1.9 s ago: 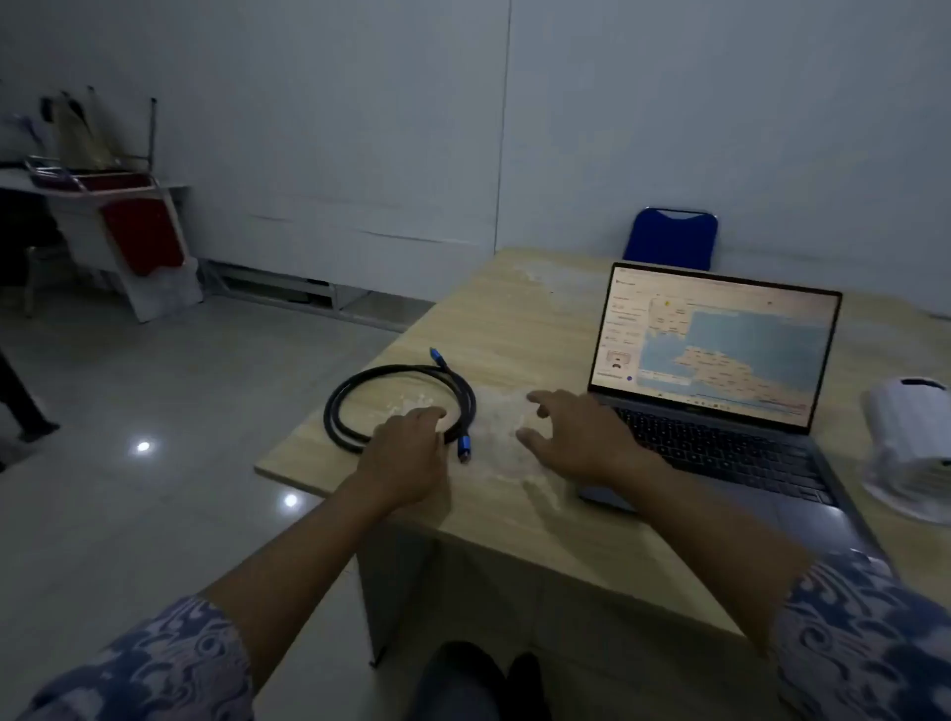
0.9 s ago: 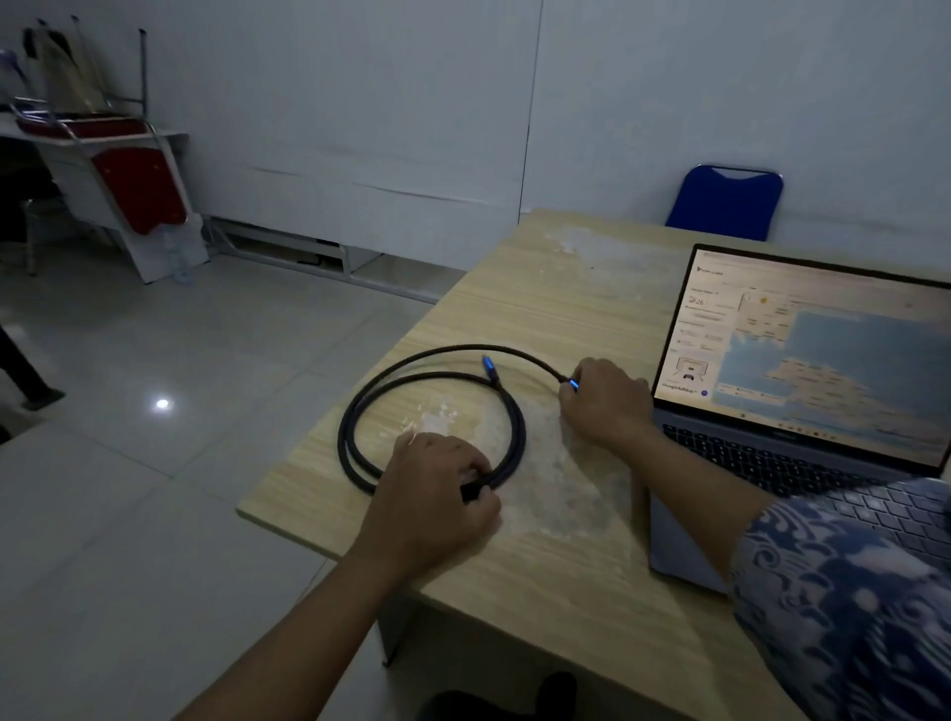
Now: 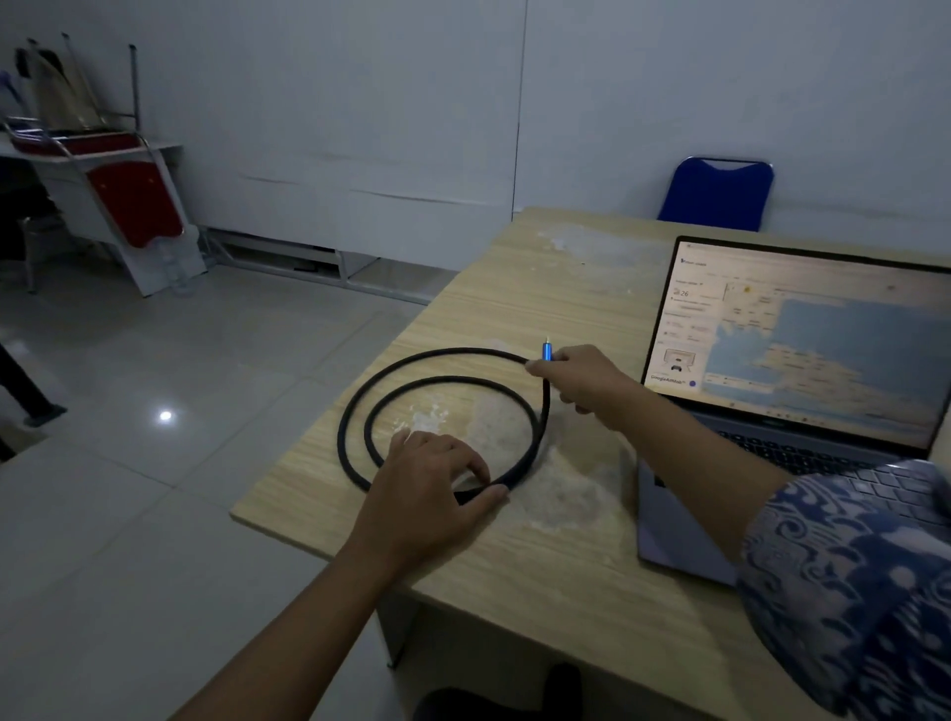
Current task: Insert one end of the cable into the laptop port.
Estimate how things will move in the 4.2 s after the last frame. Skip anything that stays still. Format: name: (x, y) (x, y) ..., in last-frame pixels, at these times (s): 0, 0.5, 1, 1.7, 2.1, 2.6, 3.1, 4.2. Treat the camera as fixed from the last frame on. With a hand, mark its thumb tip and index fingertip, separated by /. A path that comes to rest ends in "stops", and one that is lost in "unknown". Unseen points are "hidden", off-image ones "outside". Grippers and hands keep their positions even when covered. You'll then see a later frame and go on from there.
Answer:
black HDMI cable with blue plugs: (438, 379) (460, 364) (498, 339) (501, 349) (485, 342) (466, 329) (455, 322) (470, 322)
left hand: (507, 482)/(484, 476) (489, 459)/(446, 420) (518, 462)/(496, 414) (581, 470)/(594, 420) (611, 434)/(604, 421) (603, 406)/(604, 393) (581, 386)/(578, 383) (619, 424)/(617, 408)
right hand: (527, 363)/(543, 378) (629, 372)/(634, 391) (658, 397)/(648, 418) (619, 403)/(615, 431) (670, 495)/(685, 499) (625, 515)/(657, 519) (616, 520)/(652, 526) (615, 522)/(650, 519)

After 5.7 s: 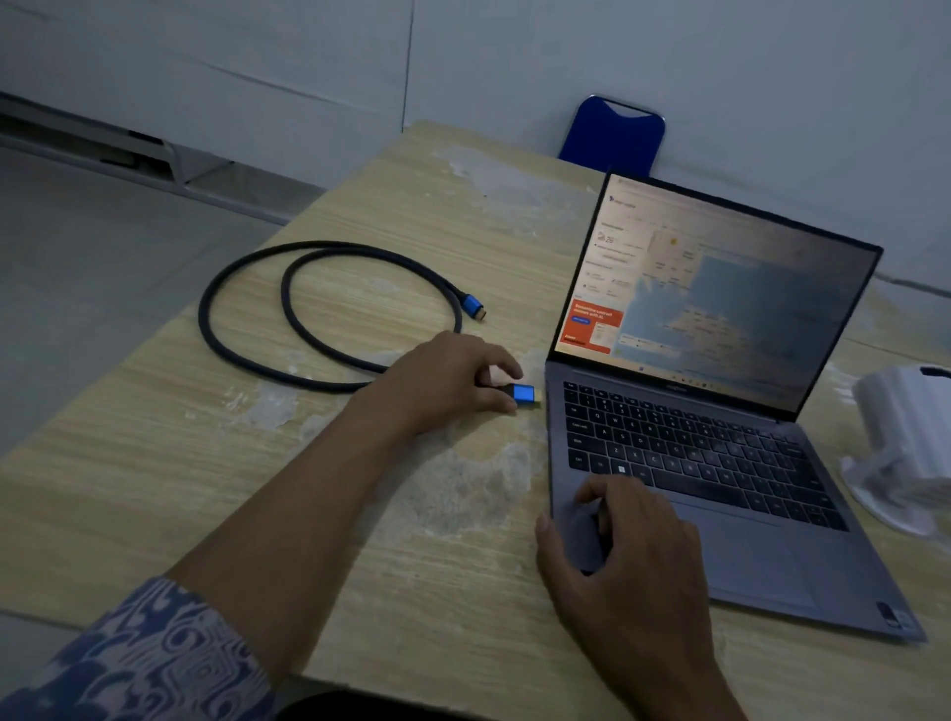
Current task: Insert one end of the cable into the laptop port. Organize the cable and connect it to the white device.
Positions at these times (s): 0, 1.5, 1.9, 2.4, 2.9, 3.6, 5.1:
black HDMI cable with blue plugs: (336, 250) (349, 249) (364, 249) (373, 250) (374, 251) (374, 250) (355, 245)
left hand: (518, 404)/(524, 375) (540, 400)/(525, 385) (543, 402)/(533, 387) (538, 403)/(532, 385) (537, 403)/(533, 382) (535, 404)/(528, 387) (323, 295)/(292, 305)
right hand: (539, 532)/(572, 510) (537, 523)/(560, 460) (541, 532)/(554, 469) (546, 536)/(559, 476) (548, 536)/(559, 475) (552, 530)/(559, 467) (455, 291)/(465, 310)

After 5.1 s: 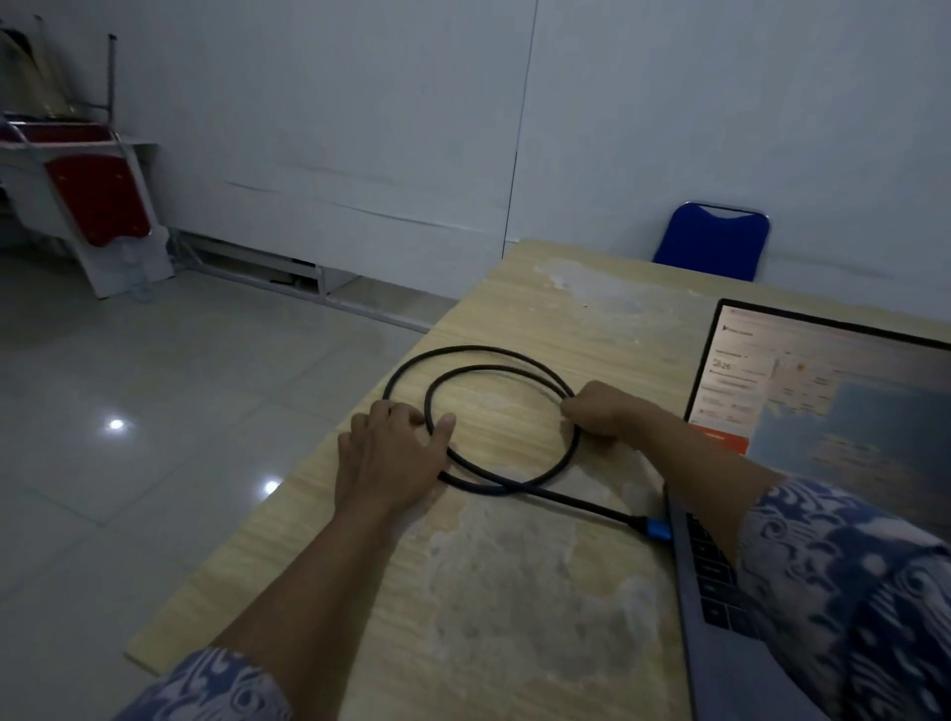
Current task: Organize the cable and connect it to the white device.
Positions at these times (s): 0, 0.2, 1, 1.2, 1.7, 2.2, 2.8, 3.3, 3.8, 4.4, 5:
black HDMI cable with blue plugs: (475, 367) (479, 305) (491, 300) (479, 290) (492, 313) (498, 300) (463, 189) (472, 148) (534, 268) (597, 279) (611, 273)
left hand: (449, 414)/(420, 419) (448, 404)/(421, 415) (390, 402)/(401, 398) (380, 378)/(391, 408) (336, 344)/(330, 388) (292, 334)/(317, 382) (321, 375)/(324, 360) (504, 444)/(516, 435) (534, 384)/(548, 385) (538, 422)/(547, 376) (534, 447)/(527, 489)
right hand: (564, 407)/(574, 425) (561, 351)/(560, 357) (661, 252)/(637, 259) (628, 272)/(612, 285) (572, 391)/(592, 377) (528, 458)/(537, 403) (553, 283)/(521, 305) (586, 210)/(539, 231) (509, 446)/(498, 396) (580, 300)/(535, 332) (729, 145)/(684, 173)

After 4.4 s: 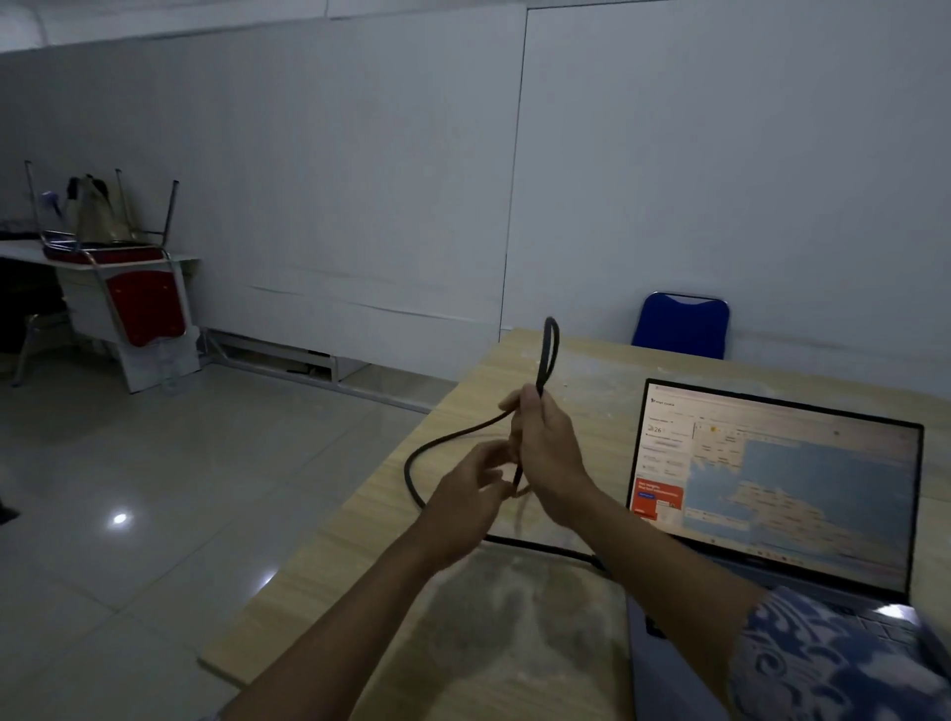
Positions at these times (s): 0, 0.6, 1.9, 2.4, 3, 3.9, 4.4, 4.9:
black HDMI cable with blue plugs: (541, 372) (544, 369) (612, 439) outside outside outside outside outside
left hand: (507, 474)/(514, 441) (501, 489)/(498, 521) (513, 524)/(444, 519) (537, 520)/(480, 510) (583, 516)/(530, 496) outside outside outside
right hand: (528, 386)/(500, 409) (612, 288)/(584, 306) (892, 391)/(857, 389) outside outside outside outside outside

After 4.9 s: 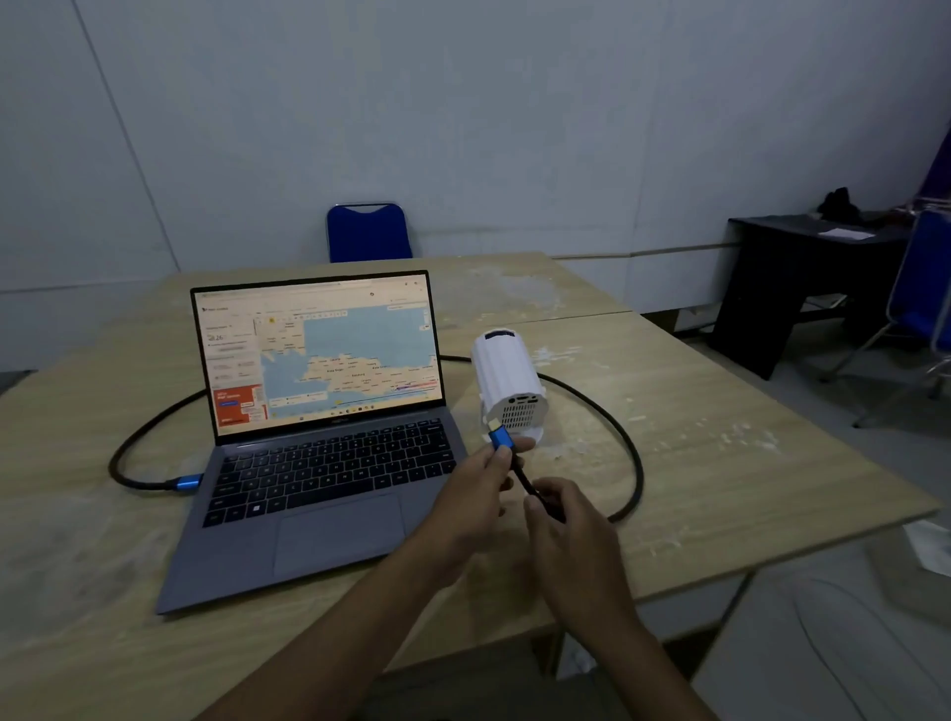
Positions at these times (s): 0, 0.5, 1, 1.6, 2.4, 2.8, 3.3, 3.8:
left hand: (502, 444)/(533, 437) (497, 367)/(482, 373) (515, 364)/(488, 392) (517, 368)/(491, 393) (517, 372)/(486, 392) (517, 376)/(483, 387) (516, 368)/(491, 393) (492, 372)/(464, 368)
right hand: (528, 494)/(526, 480) (540, 440)/(534, 464) (536, 427)/(531, 447) (540, 423)/(537, 439) (533, 422)/(530, 440) (530, 431)/(527, 451) (537, 420)/(532, 444) (527, 427)/(547, 421)

